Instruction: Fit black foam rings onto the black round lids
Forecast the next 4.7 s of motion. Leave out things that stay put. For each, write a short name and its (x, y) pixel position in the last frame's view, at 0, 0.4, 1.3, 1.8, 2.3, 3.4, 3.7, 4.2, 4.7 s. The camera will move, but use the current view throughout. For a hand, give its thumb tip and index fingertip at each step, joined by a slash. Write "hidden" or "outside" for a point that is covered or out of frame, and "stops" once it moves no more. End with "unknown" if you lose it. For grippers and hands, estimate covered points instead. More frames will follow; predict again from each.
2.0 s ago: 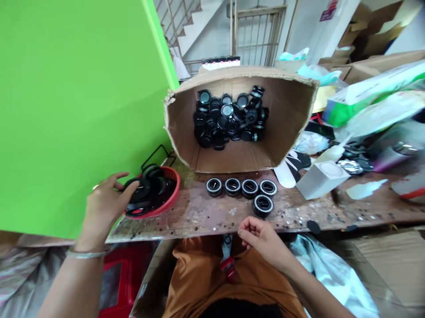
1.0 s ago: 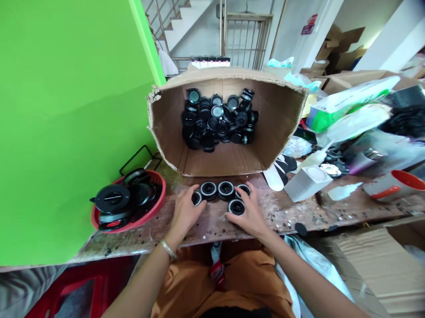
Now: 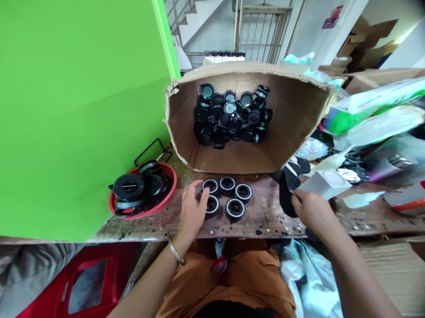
black foam ring backing strip: (289, 192) (236, 201) (226, 204) (226, 191) (227, 213) (225, 231) (232, 238) (244, 239) (376, 286)
black foam ring: hidden hidden hidden (217, 247) (202, 246) (194, 253) (199, 253) (207, 253) hidden
black foam ring: hidden hidden hidden hidden hidden (204, 210) (212, 213) (218, 213) hidden
black foam ring: hidden hidden hidden hidden hidden hidden hidden (251, 217) (307, 221)
left hand: (206, 189)/(204, 183) (248, 220)/(247, 206) (226, 206)/(229, 217) (232, 203)/(227, 210) (236, 220)/(232, 221) (232, 223)/(231, 212) (241, 227)/(240, 224) (248, 231)/(247, 219) unknown
right hand: (293, 196)/(290, 201) (249, 214)/(252, 200) (238, 219)/(232, 219) (229, 247)/(228, 246) (238, 210)/(233, 211) (237, 216)/(233, 203) (244, 216)/(245, 213) (253, 218)/(251, 222) (315, 229)/(309, 229)

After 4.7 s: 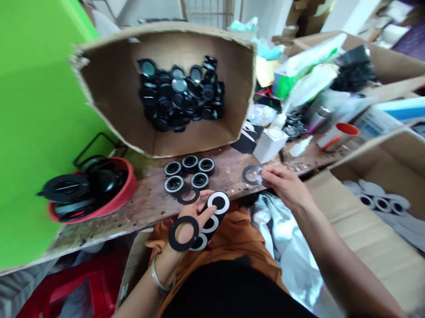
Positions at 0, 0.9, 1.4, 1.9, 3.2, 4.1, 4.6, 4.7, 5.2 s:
black round lid with silver rim: (200, 181) (200, 181) (200, 181) (200, 181) (212, 188) (207, 190) stops
black foam ring backing strip: (288, 203) outside hidden hidden hidden hidden hidden hidden hidden
black foam ring: hidden hidden (160, 237) hidden (194, 228) (189, 235) stops
black foam ring: hidden hidden (176, 200) hidden (186, 192) (181, 199) stops
black foam ring: (252, 175) (240, 182) (232, 186) hidden (215, 183) (204, 187) stops
right hand: (257, 179)/(255, 181) outside (249, 193)/(243, 190) (206, 196)/(199, 180) (223, 179)/(225, 182) (213, 183)/(216, 186) stops

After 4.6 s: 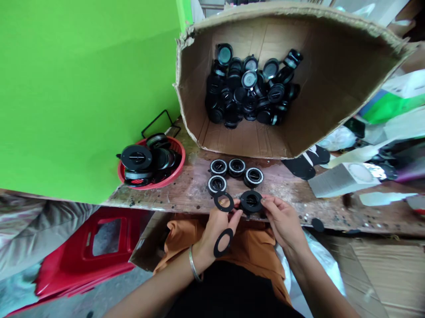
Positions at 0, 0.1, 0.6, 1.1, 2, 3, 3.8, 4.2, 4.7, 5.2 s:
black round lid with silver rim: (254, 177) (254, 177) (254, 177) (254, 177) (254, 177) (254, 177) (262, 192) stops
black round lid with silver rim: (251, 202) (251, 202) (251, 202) (251, 202) (253, 206) (131, 141) (134, 139) stops
black foam ring: (223, 242) (223, 243) (223, 242) hidden hidden (115, 144) (217, 236) (230, 244) (233, 232) hidden
black foam ring: (224, 201) (224, 202) (224, 201) (232, 208) (242, 204) (105, 116) (238, 198) (255, 209) (245, 192) (268, 201)
black foam ring: (251, 201) (251, 201) (250, 201) (250, 200) (253, 204) (131, 136) stops
left hand: (241, 210)/(243, 201) (241, 210)/(243, 201) (241, 210)/(244, 201) (241, 212)/(246, 198) (255, 215)/(255, 193) (141, 132)/(127, 143) (249, 218)/(253, 213) (260, 229)/(268, 228) (261, 214)/(263, 204) unknown
right hand: (261, 199)/(263, 203) (261, 199)/(262, 202) (260, 199)/(262, 203) (261, 198)/(261, 204) (254, 190)/(257, 200) (259, 199)/(258, 203) (266, 202)/(263, 200) (266, 208)/(267, 212) (286, 198)/(285, 202) (285, 201)/(287, 209)

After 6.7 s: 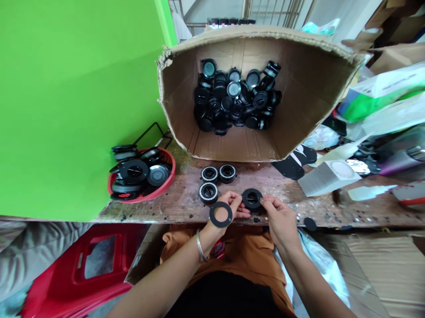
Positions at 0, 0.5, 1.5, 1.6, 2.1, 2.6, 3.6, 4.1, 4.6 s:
black round lid with silver rim: (209, 193) (209, 193) (209, 193) (209, 193) (209, 193) (209, 193) (242, 195) stops
black round lid with silver rim: (252, 200) (251, 200) (250, 206) (244, 204) (163, 155) (163, 152) (166, 152) (168, 153) (170, 153)
black foam ring: (221, 214) (224, 212) (230, 209) (217, 214) (154, 174) (145, 168) (145, 160) (154, 159) (162, 159)
black foam ring: (252, 198) (251, 198) (251, 202) (245, 200) (165, 153) (164, 150) (167, 150) hidden hidden
left hand: (245, 196)/(241, 199) (248, 195)/(243, 193) (256, 197)/(249, 196) (244, 194)/(241, 191) (169, 158)/(172, 157) (166, 148)/(166, 143) (172, 148)/(175, 140) unknown
right hand: (261, 199)/(260, 200) (261, 200)/(265, 208) (255, 193)/(257, 198) (262, 195)/(263, 199) (258, 204)/(260, 211) (226, 204)/(229, 209) (244, 204)/(250, 192) (251, 203)/(253, 197) (254, 203)/(255, 196)

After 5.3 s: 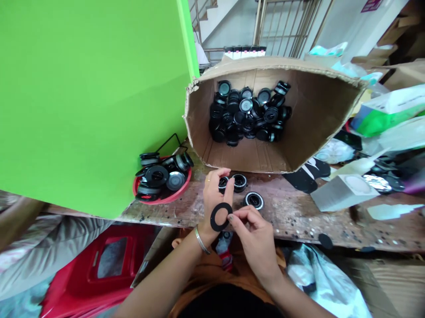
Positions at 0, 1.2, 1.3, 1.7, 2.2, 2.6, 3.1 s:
black foam ring: (221, 216) (259, 210) (258, 211) stops
left hand: (232, 179)/(230, 173) (246, 208)/(247, 211) (246, 208)/(247, 211) (246, 207)/(246, 211) (246, 208)/(247, 211) (249, 207)/(245, 209) (250, 208)/(246, 205)
right hand: (230, 214)/(229, 222) (268, 210)/(269, 214) (267, 209)/(268, 211) (264, 207)/(265, 208) (264, 208)/(265, 210) (263, 207)/(265, 213) (264, 209)/(267, 215)

